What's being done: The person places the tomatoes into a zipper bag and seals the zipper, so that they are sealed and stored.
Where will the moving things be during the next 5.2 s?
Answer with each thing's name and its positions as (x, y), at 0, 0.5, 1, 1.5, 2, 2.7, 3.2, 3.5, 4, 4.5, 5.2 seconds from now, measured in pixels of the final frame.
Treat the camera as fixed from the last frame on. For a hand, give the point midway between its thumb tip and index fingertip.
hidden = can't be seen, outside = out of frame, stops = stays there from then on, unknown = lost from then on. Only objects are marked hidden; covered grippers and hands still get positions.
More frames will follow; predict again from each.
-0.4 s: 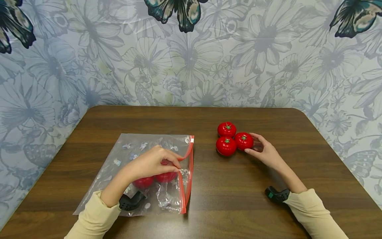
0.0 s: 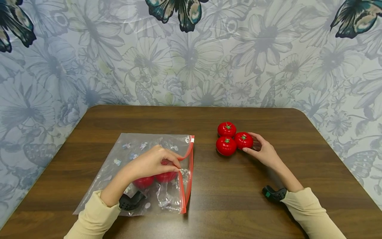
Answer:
red tomato: (244, 141) (244, 141) (247, 138) (247, 137) (246, 136) (242, 138) (235, 140) (230, 142) (220, 148) (207, 157) (196, 165)
right hand: (247, 141) (247, 141) (250, 139) (251, 138) (249, 138) (245, 139) (238, 141) (234, 143) (224, 150) (210, 158) (199, 165)

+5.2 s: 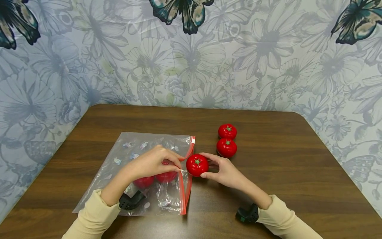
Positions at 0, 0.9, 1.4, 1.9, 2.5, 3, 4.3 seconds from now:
red tomato: (197, 165) (192, 170) (190, 172) (190, 173) (189, 173) (183, 171) (171, 174)
right hand: (200, 166) (193, 171) (192, 173) (195, 172) (196, 173) (189, 171) (184, 170)

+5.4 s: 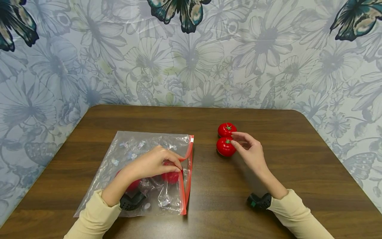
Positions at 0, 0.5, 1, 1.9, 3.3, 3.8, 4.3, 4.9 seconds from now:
red tomato: (226, 147) (226, 146) (226, 146) (226, 147) (217, 150) (210, 155) (206, 158) (197, 167)
right hand: (232, 138) (230, 145) (229, 146) (229, 147) (220, 151) (212, 156) (207, 158) (198, 168)

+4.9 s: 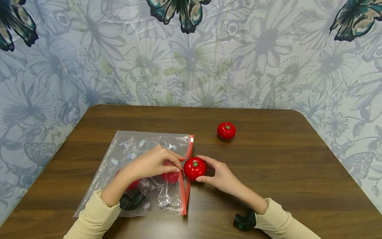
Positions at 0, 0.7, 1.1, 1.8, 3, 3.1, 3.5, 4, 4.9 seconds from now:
red tomato: (195, 169) (193, 172) (193, 171) (183, 171) (170, 174) stops
right hand: (196, 169) (196, 172) (203, 171) (191, 170) (187, 163) (192, 159) (211, 141) (231, 128) (229, 129)

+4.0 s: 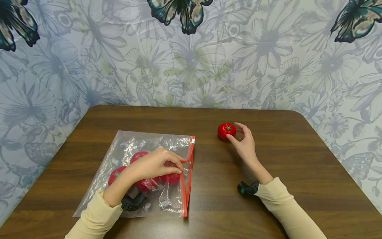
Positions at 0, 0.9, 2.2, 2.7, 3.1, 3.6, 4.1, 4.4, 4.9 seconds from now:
red tomato: (227, 131) (227, 131) (226, 132) (223, 132) (221, 132) (218, 136) (213, 145) (209, 151) (200, 163)
right hand: (231, 130) (229, 130) (227, 131) (224, 131) (222, 131) (218, 135) (213, 145) (209, 151) (200, 164)

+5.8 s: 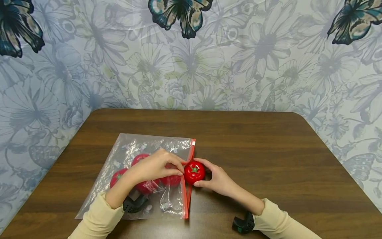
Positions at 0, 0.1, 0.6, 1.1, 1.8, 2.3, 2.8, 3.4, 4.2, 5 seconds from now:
red tomato: (194, 172) (194, 172) (195, 174) (190, 173) (179, 177) (176, 178) (173, 178) stops
left hand: (182, 176) (183, 177) (183, 176) (183, 176) (183, 176) (183, 177) (184, 177) (184, 176) (184, 175) (190, 172)
right hand: (193, 173) (193, 173) (201, 174) (194, 174) (187, 177) (184, 179) (184, 179) (184, 177) (191, 205) (183, 221)

